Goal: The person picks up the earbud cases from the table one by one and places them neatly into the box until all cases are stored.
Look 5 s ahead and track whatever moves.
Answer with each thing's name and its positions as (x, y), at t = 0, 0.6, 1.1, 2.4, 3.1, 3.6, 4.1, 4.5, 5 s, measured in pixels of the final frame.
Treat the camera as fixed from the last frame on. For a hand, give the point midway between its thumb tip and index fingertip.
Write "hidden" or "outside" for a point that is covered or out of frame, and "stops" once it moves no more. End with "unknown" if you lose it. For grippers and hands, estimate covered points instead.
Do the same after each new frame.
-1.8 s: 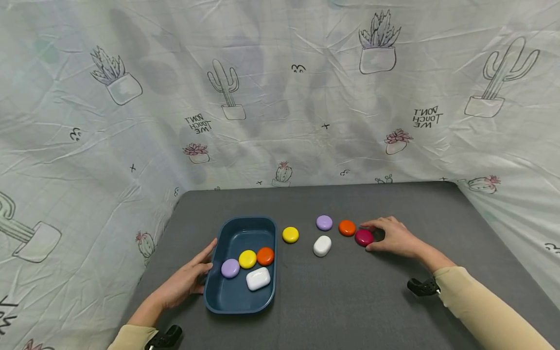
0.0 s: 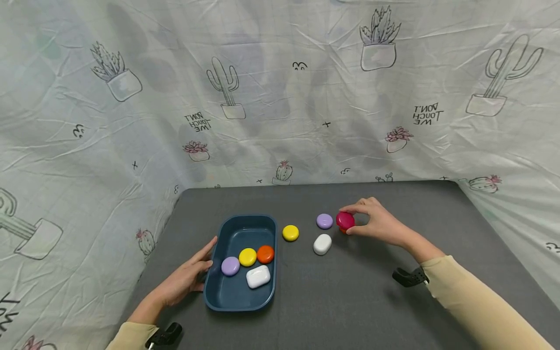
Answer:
magenta round earbud case: (346, 222) (297, 220) (270, 228) (257, 240) stops
right hand: (342, 223) (293, 224) (264, 231) (272, 227) (327, 214) (343, 217) (349, 222) (350, 225) (347, 227)

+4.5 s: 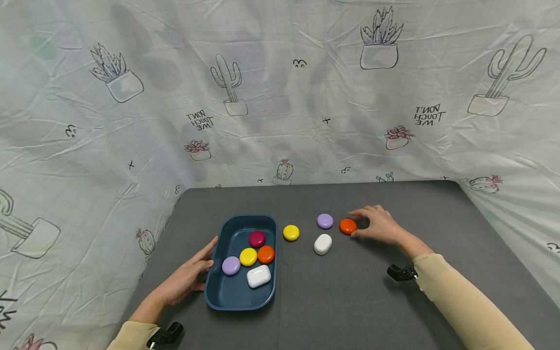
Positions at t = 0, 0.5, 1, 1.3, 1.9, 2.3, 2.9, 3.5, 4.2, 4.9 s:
orange round earbud case: (348, 227) (348, 227) (348, 227) (348, 227) (348, 224) (348, 222) (325, 215) (282, 223) (242, 234) (238, 238)
right hand: (349, 225) (347, 228) (347, 228) (346, 228) (346, 226) (345, 225) (321, 219) (278, 227) (237, 237) (241, 228)

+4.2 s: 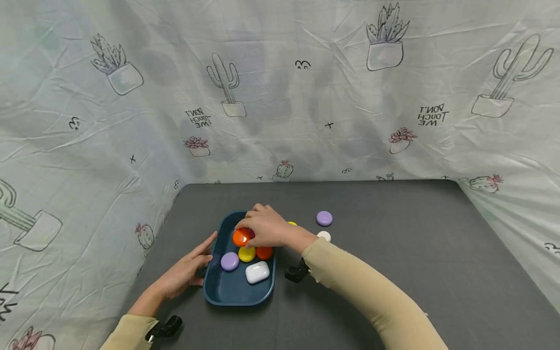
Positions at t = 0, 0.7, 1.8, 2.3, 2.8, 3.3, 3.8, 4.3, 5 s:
lavender round earbud case: (325, 218) (325, 218) (325, 218) (325, 218) (325, 218) (326, 220) (326, 220) (326, 219) (324, 204)
right hand: (236, 241) (240, 232) (317, 210) (325, 213) (324, 220) (324, 222) (323, 222) (324, 222) (321, 206)

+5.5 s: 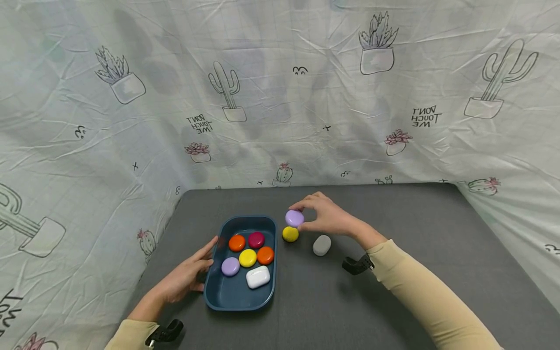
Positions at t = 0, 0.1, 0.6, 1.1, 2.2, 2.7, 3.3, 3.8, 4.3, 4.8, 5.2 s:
lavender round earbud case: (294, 218) (288, 224) (254, 248) (242, 271) (240, 315) stops
right hand: (291, 222) (285, 226) (250, 252) (236, 276) (253, 248) (294, 231) (311, 232) (320, 244) (320, 250) (321, 254) (320, 255)

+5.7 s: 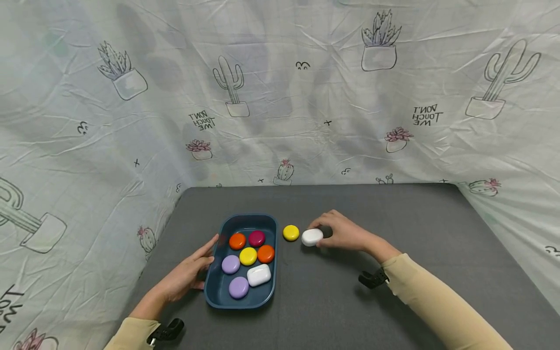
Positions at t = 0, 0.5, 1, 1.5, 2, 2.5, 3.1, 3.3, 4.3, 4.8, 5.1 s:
white oval earbud case: (312, 237) (293, 230) (267, 238) (245, 258) (229, 270) (225, 290) stops
left hand: (213, 248) (212, 247) (213, 249) (212, 249) (213, 249) (214, 248) (214, 248) (214, 252) (204, 255) stops
right hand: (310, 240) (290, 233) (265, 241) (241, 261) (226, 273) (230, 256) (259, 231) (266, 228) (290, 236) (286, 242) (285, 242)

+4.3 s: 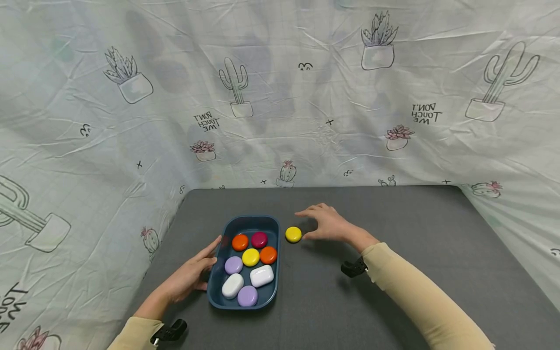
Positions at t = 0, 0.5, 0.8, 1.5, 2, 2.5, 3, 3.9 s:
yellow round earbud case: (293, 234) (293, 234) (293, 234) (293, 231) (293, 230) (298, 223) (294, 215) (272, 243)
right hand: (297, 228) (293, 233) (292, 234) (290, 235) (289, 235) (293, 228) (290, 221) (268, 250)

